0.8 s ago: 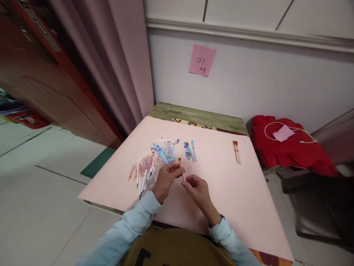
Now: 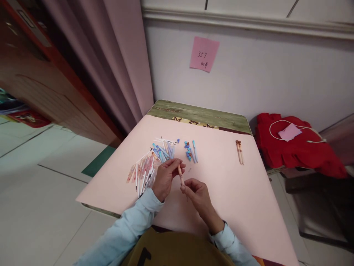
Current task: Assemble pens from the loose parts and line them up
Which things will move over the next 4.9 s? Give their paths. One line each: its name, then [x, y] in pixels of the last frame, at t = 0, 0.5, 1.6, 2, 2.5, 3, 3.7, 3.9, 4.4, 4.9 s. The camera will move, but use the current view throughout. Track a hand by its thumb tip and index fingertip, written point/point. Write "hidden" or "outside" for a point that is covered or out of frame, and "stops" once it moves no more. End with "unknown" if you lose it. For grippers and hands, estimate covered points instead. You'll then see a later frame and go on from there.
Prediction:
peach pen: [181, 176] [187, 172] [172, 170] [171, 173] [173, 175] [180, 176] [181, 177] [182, 177] [184, 178] [179, 170]
brown pen topper: hidden hidden hidden hidden [189, 152] [188, 154] [189, 155] [189, 157] [187, 157] [173, 150]
left hand: [180, 160]/[181, 162] [182, 158]/[186, 159] [174, 164]/[178, 165] [174, 165]/[179, 167] [176, 168]/[182, 170] [182, 169]/[187, 172] [184, 170]/[188, 173] [184, 170]/[188, 174] [186, 172]/[189, 174] [182, 165]/[182, 166]
right hand: [182, 187]/[183, 189] [186, 182]/[186, 183] [194, 155]/[191, 153] [192, 157]/[191, 157] [190, 153]/[190, 151] [191, 154]/[191, 150] [191, 156]/[192, 152] [190, 158]/[191, 151] [189, 161]/[188, 154] [180, 181]/[184, 176]

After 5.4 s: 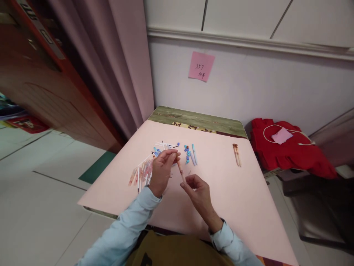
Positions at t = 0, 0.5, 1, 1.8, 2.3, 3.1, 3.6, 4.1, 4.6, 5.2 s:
peach pen: [181, 171] [184, 173] [225, 156] [239, 155] stops
brown pen topper: [179, 154] [182, 157] [224, 143] [238, 145] stops
left hand: [176, 153]/[176, 151] [183, 156]/[180, 155] [193, 182]/[191, 176] [191, 187]/[192, 184] [190, 188]/[192, 185] [191, 190]/[193, 187] [191, 190]/[193, 188] [190, 190]/[192, 189] [190, 187]/[191, 185] [195, 163]/[199, 162]
right hand: [182, 183]/[184, 183] [185, 183]/[187, 182] [224, 165]/[226, 165] [242, 158]/[243, 159] [243, 158]/[244, 159] [215, 161]/[215, 161] [213, 162]/[213, 162] [213, 162]/[213, 162] [210, 163]/[208, 163] [209, 163]/[207, 163]

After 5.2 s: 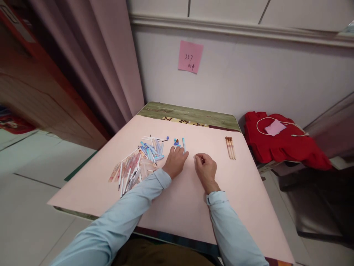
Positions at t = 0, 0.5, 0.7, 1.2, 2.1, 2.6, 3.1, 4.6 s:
light blue pen: [184, 143] [183, 145] [183, 144] [183, 144] [184, 149] [184, 149] [186, 148] [188, 150]
left hand: [183, 157]/[187, 156] [183, 158]/[185, 160] [182, 158]/[185, 160] [181, 158]/[184, 159] [159, 143]/[160, 143] [176, 151]/[177, 153] [183, 156]/[182, 156] [158, 153]/[162, 152]

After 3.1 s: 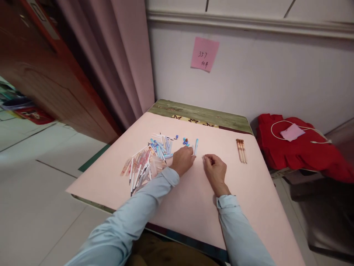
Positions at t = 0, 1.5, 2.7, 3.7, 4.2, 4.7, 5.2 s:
blue pen cap: hidden hidden hidden [174, 153] [181, 149] stops
left hand: [193, 156]/[191, 155] [167, 150]/[171, 150] [175, 145]/[183, 144] [169, 151]/[174, 152] [175, 149]/[179, 148] [179, 147]/[180, 148] [165, 144]/[167, 144]

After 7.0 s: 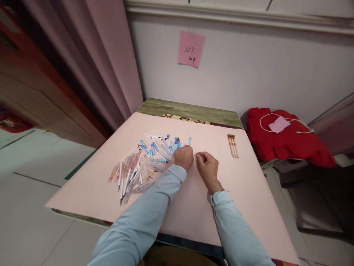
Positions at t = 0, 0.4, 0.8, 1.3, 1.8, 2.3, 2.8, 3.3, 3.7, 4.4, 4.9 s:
light blue pen: [190, 143] [193, 143] [187, 162] [192, 162] [192, 161] [191, 162] [192, 162] [187, 160] [190, 157] [187, 156] [188, 155]
left hand: [191, 152]/[189, 152] [192, 153]/[190, 158] [187, 175]/[184, 180] [186, 175]/[186, 177] [187, 177]/[185, 182] [186, 180]/[185, 186] [186, 181]/[185, 187] [183, 178]/[182, 184] [184, 178]/[184, 183] [131, 148]/[130, 149] [137, 139]/[137, 139]
right hand: [198, 155]/[196, 156] [199, 154]/[198, 155] [187, 160]/[186, 163] [195, 154]/[192, 157] [195, 155]/[191, 156] [192, 159]/[199, 146] [192, 159]/[197, 147] [184, 167]/[182, 161] [187, 163]/[187, 158] stops

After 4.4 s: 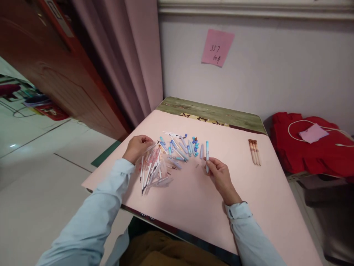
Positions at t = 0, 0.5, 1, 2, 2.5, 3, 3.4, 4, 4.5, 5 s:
light blue pen: [207, 156] [208, 155] [205, 156] [205, 155] [208, 156] [200, 158] [195, 159] [195, 152] [195, 152] [193, 153]
white pen refill: hidden hidden hidden hidden [179, 134] [191, 142] [187, 144] [185, 137] [183, 134] [185, 139]
left hand: [154, 142]/[152, 143] [159, 134]/[158, 134] [167, 133]/[163, 134] [173, 137]/[175, 139] [174, 136]/[177, 136] [201, 147]/[200, 149] [195, 147]/[193, 149] [193, 138]/[192, 140] [191, 138]/[188, 140] [190, 138]/[188, 141]
right hand: [207, 161]/[203, 160] [208, 161]/[204, 159] [204, 164]/[202, 161] [204, 163]/[202, 160] [208, 162]/[202, 158] [203, 164]/[196, 163] [195, 167]/[192, 165] [197, 162]/[192, 163] [201, 160]/[198, 162] [197, 165]/[196, 168]

